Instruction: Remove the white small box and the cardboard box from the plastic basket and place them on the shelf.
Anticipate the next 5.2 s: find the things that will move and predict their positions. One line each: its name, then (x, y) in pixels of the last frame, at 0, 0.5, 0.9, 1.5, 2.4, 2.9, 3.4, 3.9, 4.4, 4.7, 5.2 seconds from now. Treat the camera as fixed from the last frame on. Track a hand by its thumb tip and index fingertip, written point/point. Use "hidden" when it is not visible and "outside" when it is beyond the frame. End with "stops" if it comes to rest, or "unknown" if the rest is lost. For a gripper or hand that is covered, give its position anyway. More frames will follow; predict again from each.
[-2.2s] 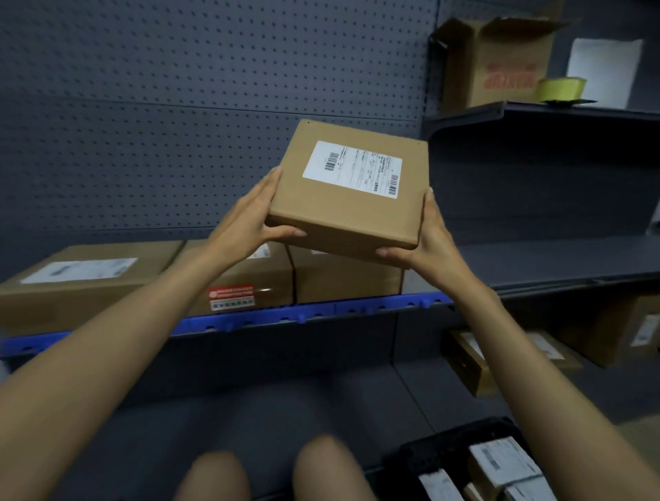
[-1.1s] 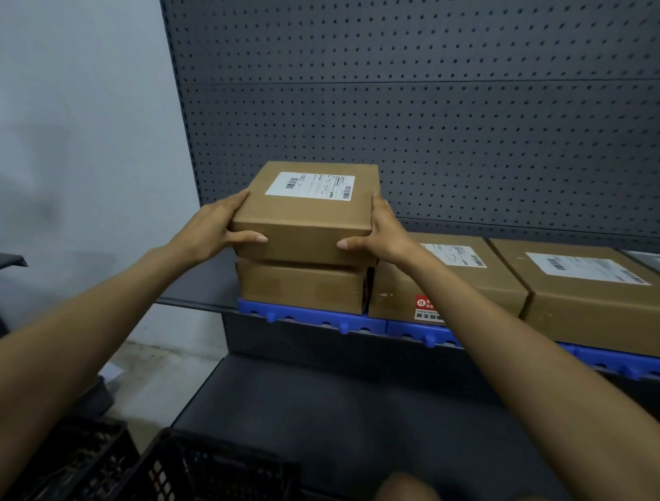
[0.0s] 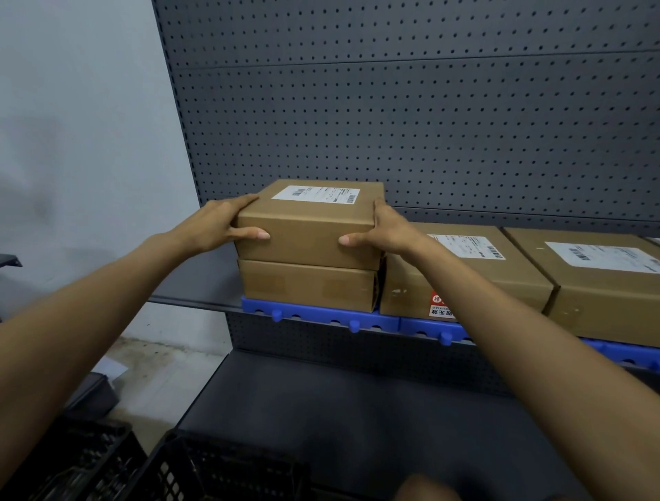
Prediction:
brown cardboard box with square white label: hidden hidden hidden outside outside outside outside (72, 443) (85, 126) (327, 65) (562, 127)
left hand: (270, 234)/(258, 196) (266, 238)/(256, 196) (200, 319)/(204, 272) outside outside outside outside/(138, 480) (32, 480)/(14, 354) (37, 229)/outside (245, 163)/outside (494, 193)/(517, 77)
right hand: (334, 242)/(368, 204) (332, 237)/(350, 190) (243, 333)/(249, 287) outside outside outside outside/(209, 476) (207, 418)/(167, 326) (260, 224)/(218, 84) (397, 173)/(391, 34) (605, 197)/(618, 95)

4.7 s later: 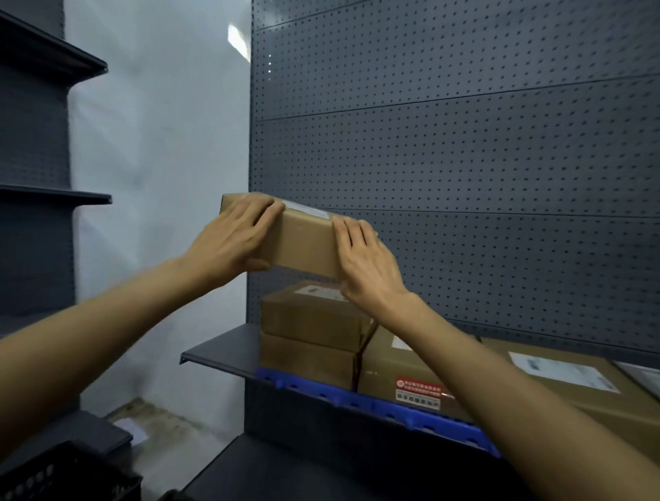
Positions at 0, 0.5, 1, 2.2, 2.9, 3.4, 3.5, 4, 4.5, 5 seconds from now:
brown cardboard box with square white label: (299, 238) (436, 266) (446, 317) (431, 331) stops
left hand: (265, 271)/(277, 204) (415, 300)/(418, 238) (430, 347)/(430, 289) (410, 363)/(416, 314) (365, 364)/(383, 323) (212, 477)/(234, 419) outside/(201, 451) outside outside outside
right hand: (348, 282)/(340, 220) (493, 311)/(481, 250) (503, 362)/(486, 307) (494, 373)/(466, 321) (441, 378)/(413, 330) (269, 460)/(261, 410) (234, 492)/(230, 440) outside outside outside

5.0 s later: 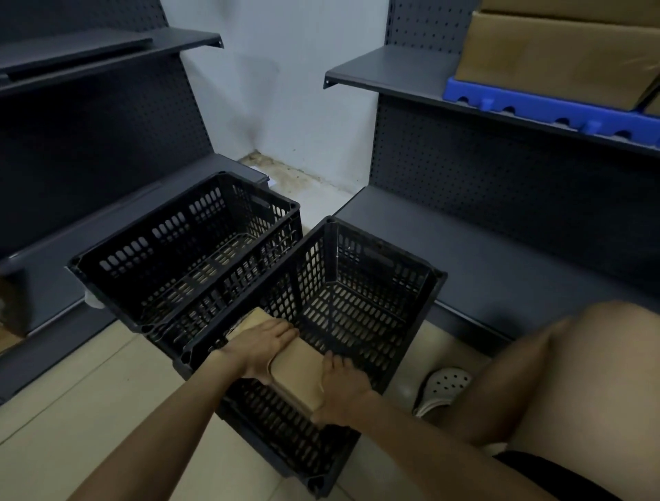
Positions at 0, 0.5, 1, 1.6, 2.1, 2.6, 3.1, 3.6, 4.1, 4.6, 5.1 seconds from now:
brown taped cardboard box with white label: (292, 367) (374, 305) (467, 205) hidden hidden hidden hidden hidden hidden outside outside
left hand: (278, 377)/(301, 323) (327, 316)/(343, 253) (358, 252)/(358, 168) outside unknown
right hand: (310, 415)/(328, 345) (381, 342)/(385, 286) (432, 253)/(431, 187) outside unknown

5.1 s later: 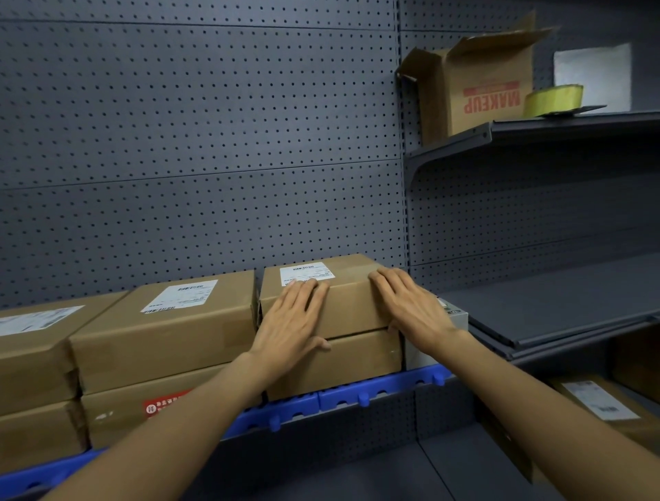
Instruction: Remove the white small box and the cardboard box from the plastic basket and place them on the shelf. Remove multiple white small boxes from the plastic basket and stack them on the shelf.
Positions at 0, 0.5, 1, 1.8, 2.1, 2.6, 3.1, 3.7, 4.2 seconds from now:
brown taped cardboard box with white label: (333, 296) (337, 298) (317, 298) stops
left hand: (331, 348)/(321, 282) (324, 343)/(324, 281) (400, 369)/(414, 318) outside outside outside outside outside outside
right hand: (397, 322)/(375, 271) (428, 314)/(394, 264) (503, 360)/(484, 315) outside outside outside outside outside outside

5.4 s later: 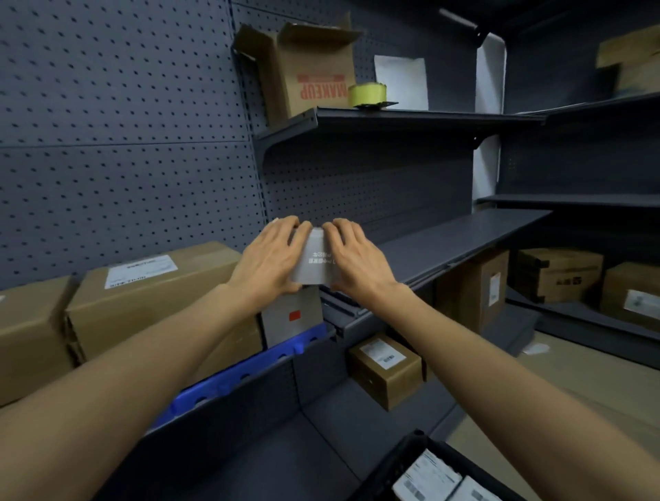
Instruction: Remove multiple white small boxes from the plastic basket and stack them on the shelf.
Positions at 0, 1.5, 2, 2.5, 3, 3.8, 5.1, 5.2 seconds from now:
small grey-white box with printed logo: (315, 256) (290, 263) (269, 252) stops
small grey-white box with printed logo: outside outside outside outside outside outside (420, 285) (391, 265)
left hand: (301, 288)/(305, 225) (270, 290)/(276, 239) (382, 368)/(396, 325) outside outside outside (380, 319)/(388, 238) (358, 304)/(364, 223)
right hand: (334, 282)/(329, 224) (331, 281)/(315, 235) (438, 382)/(434, 354) outside outside outside (438, 316)/(451, 242) (414, 300)/(424, 226)

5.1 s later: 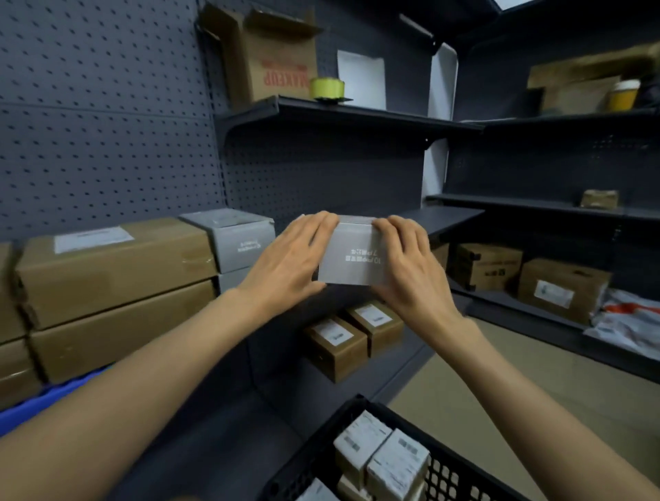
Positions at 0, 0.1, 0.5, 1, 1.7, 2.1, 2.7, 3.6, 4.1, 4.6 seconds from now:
small grey-white box with printed logo: (354, 251) (333, 235) (294, 198) (272, 184) (228, 186) (226, 194) stops
left hand: (324, 285)/(333, 216) (306, 272)/(314, 202) (267, 233)/(272, 169) (249, 217)/(250, 155) (219, 216)/(207, 160) (222, 223)/(210, 167) (215, 230)/(207, 170) (202, 230)/(207, 170) (202, 229)/(210, 168) (216, 221)/(213, 166)
right hand: (372, 283)/(384, 222) (353, 269)/(363, 207) (316, 232)/(322, 172) (296, 217)/(299, 160) (251, 215)/(243, 164) (251, 219)/(241, 170) (246, 220)/(240, 171) (245, 219)/(243, 169) (242, 218)/(243, 168) (245, 229)/(243, 173)

